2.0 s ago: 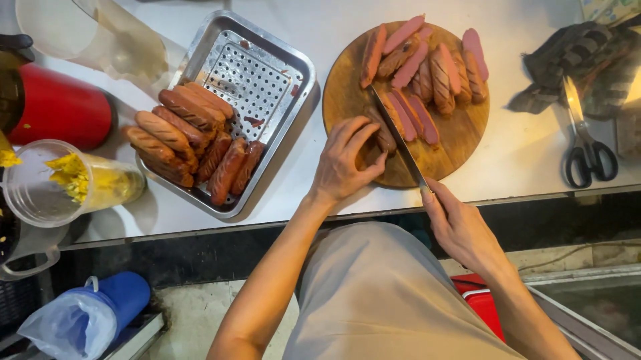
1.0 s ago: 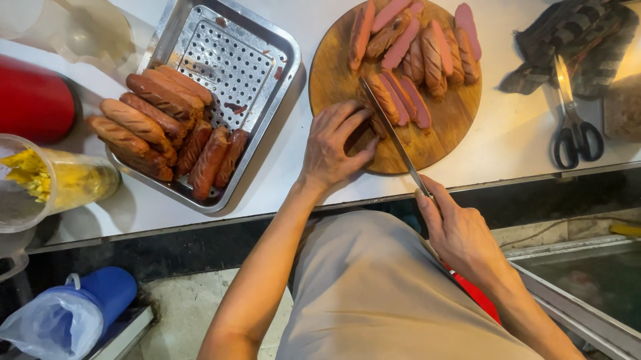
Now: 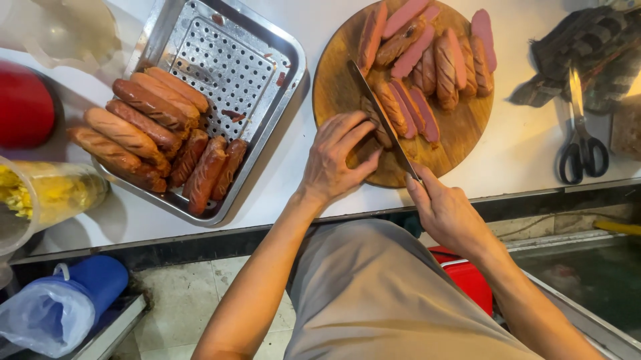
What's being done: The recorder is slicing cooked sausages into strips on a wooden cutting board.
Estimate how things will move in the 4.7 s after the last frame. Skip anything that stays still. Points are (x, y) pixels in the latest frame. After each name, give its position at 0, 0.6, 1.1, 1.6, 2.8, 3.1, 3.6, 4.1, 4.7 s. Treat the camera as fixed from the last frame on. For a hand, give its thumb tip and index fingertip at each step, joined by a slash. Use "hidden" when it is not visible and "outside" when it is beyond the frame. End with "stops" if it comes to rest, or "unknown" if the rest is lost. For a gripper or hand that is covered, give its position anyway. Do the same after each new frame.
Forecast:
kitchen knife: (394, 140) (434, 173) (506, 90) (471, 98) (437, 137) (454, 126) (490, 128) (492, 114) (485, 114)
scored brown sausage: (378, 127) (381, 141) hidden hidden hidden hidden hidden hidden hidden
pile of halved sausages: (423, 66) (423, 66) (412, 66) (393, 86) (366, 105) (389, 102) stops
browned sausage half: hidden hidden hidden hidden (394, 36) (399, 43) (458, 47) (456, 94) (440, 85)
left hand: (380, 150)/(374, 123) (380, 155)/(368, 125) (440, 61)/(421, 9) (445, 73)/(429, 9) (330, 99)/(303, 63) (399, 63)/(390, 49) (479, 64)/(466, 54) (457, 111)/(460, 89) (443, 110)/(444, 90)
right hand: (411, 183)/(404, 167) (444, 211)/(439, 184) (499, 141)/(500, 112) (472, 146)/(475, 122) (436, 177)/(433, 153) (460, 175)/(452, 153) (499, 167)/(481, 149) (504, 154)/(486, 138) (497, 159)/(480, 142)

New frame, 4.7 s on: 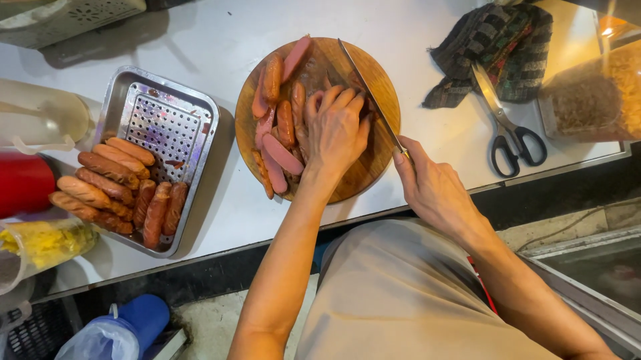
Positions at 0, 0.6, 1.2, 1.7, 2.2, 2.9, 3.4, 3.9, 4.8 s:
kitchen knife: (384, 118) (384, 122) (385, 110) (384, 118) (388, 120) (377, 111) (377, 114) (368, 101) (369, 122)
left hand: (369, 118)/(365, 101) (366, 120)/(363, 98) (368, 119)/(356, 94) (360, 141)/(348, 86) (367, 103)/(366, 82) (357, 119)/(355, 91) (357, 118)/(354, 92) (359, 119)/(355, 94) (337, 100)/(320, 91)
right hand: (397, 157)/(394, 143) (400, 162)/(394, 152) (400, 150)/(395, 138) (400, 155)/(393, 145) (404, 155)/(397, 148) (395, 153)/(392, 142) (397, 159)/(393, 148) (386, 143)/(382, 137) (392, 158)/(387, 152)

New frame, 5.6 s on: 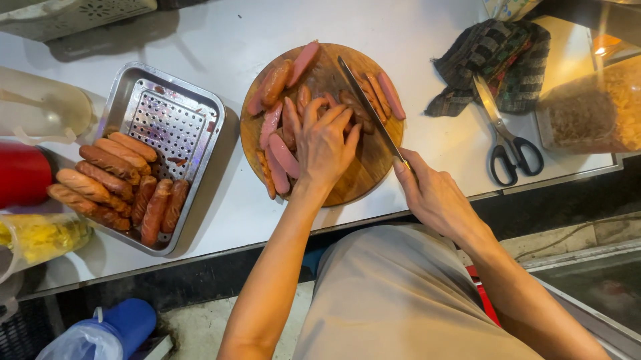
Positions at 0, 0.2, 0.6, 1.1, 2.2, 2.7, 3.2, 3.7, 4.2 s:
kitchen knife: (379, 124) (371, 123) (371, 125) (369, 122) (362, 130) (368, 127) (373, 114) (363, 129) (359, 122)
left hand: (359, 124)/(352, 110) (359, 130)/(353, 107) (357, 130)/(352, 109) (359, 132)/(351, 110) (334, 105)/(315, 103) (342, 107)/(312, 92) (331, 106)/(320, 94) (344, 117)/(330, 94) (345, 121)/(327, 99)
right hand: (398, 164)/(392, 154) (393, 164)/(389, 153) (395, 167)/(392, 158) (391, 165)/(388, 157) (386, 168)/(381, 157) (388, 167)/(382, 157) (394, 160)/(391, 152) (385, 167)/(379, 161) (380, 164)/(379, 157)

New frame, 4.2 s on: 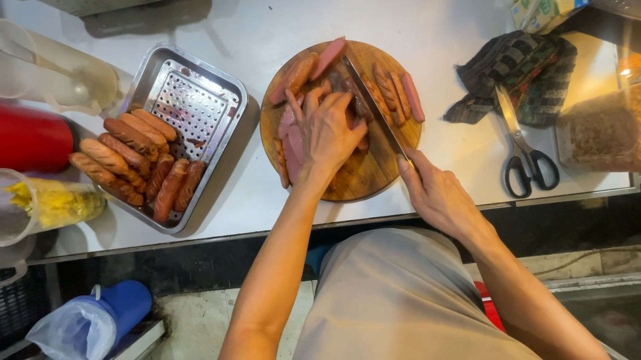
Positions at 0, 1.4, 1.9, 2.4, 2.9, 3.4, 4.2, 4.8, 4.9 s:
kitchen knife: (384, 120) (383, 129) (378, 121) (383, 131) (438, 112) (447, 139) (429, 156) (353, 122) (299, 120)
bunch of sausage strips: (394, 96) (394, 96) (394, 96) (394, 96) (393, 95) (401, 89) (395, 75) (297, 52) (232, 64)
left hand: (367, 119)/(351, 96) (371, 116)/(356, 98) (370, 117)/(357, 98) (356, 114)/(344, 85) (380, 109)/(362, 92) (416, 95)/(372, 43) (412, 93)/(390, 60) (317, 73)/(278, 44) (262, 75)/(231, 61)
right hand: (401, 162)/(398, 157) (400, 169)/(397, 160) (395, 161)/(395, 154) (404, 172)/(398, 165) (456, 157)/(446, 149) (464, 177)/(451, 175) (446, 165)/(427, 160) (370, 130)/(373, 152) (320, 124)/(318, 142)

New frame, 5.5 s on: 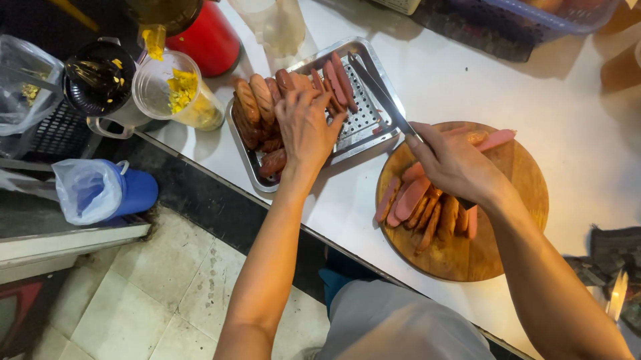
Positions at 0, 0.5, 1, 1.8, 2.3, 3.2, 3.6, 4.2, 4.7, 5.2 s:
kitchen knife: (393, 110) (379, 118) (409, 115) (388, 95) (419, 118) (521, 220) (539, 242) (545, 260) (533, 242) (528, 233)
bunch of sausage strips: (330, 86) (329, 84) (334, 64) (334, 76) (336, 78) (345, 76) stops
browned sausage half: hidden hidden hidden hidden hidden hidden (471, 127) (531, 208) (517, 206) (509, 205)
left hand: (343, 117)/(332, 95) (334, 112)/(330, 90) (345, 91)/(341, 85) (341, 104)/(341, 85) (327, 112)/(327, 89) (330, 78)/(330, 71) (496, 137)/(479, 135) (545, 200)/(539, 199) (495, 226)/(512, 203) (495, 228)/(508, 205)
right hand: (408, 142)/(403, 128) (397, 146)/(390, 131) (431, 150)/(417, 135) (413, 122)/(406, 111) (448, 156)/(434, 135) (535, 262)/(518, 239) (543, 282)/(524, 257) (543, 299)/(531, 278) (529, 282)/(525, 265) (525, 279)/(516, 264)

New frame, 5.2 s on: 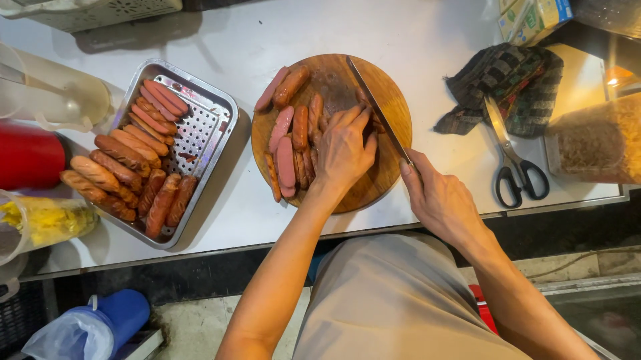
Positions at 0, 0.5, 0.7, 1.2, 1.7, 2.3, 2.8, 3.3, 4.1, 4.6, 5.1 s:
kitchen knife: (388, 126) (388, 131) (396, 143) (381, 121) (390, 122) (393, 129) (385, 131) (382, 131) (377, 125) (383, 117) (376, 125)
browned sausage half: (370, 110) (369, 109) (369, 112) (367, 112) (398, 108) stops
glossy orange sausage half: (291, 86) (291, 86) (291, 86) (291, 86) (306, 82) (343, 100) (370, 111) (365, 115) (365, 116) (366, 107) (367, 97)
left hand: (374, 136)/(370, 110) (374, 136)/(369, 110) (374, 137)/(369, 111) (376, 137)/(368, 109) (328, 97)/(320, 78) (348, 114)/(336, 105) (374, 135)/(365, 112) (374, 137)/(366, 116) (378, 142)/(366, 117) (365, 129)/(357, 109) (296, 84)/(300, 82)
right hand: (406, 167)/(402, 156) (404, 175)/(401, 163) (412, 187)/(407, 173) (397, 161)/(395, 152) (406, 168)/(402, 158) (410, 171)/(405, 160) (408, 173)/(404, 161) (407, 174)/(404, 162) (400, 166)/(397, 159) (403, 160)/(400, 149) (399, 169)/(394, 154)

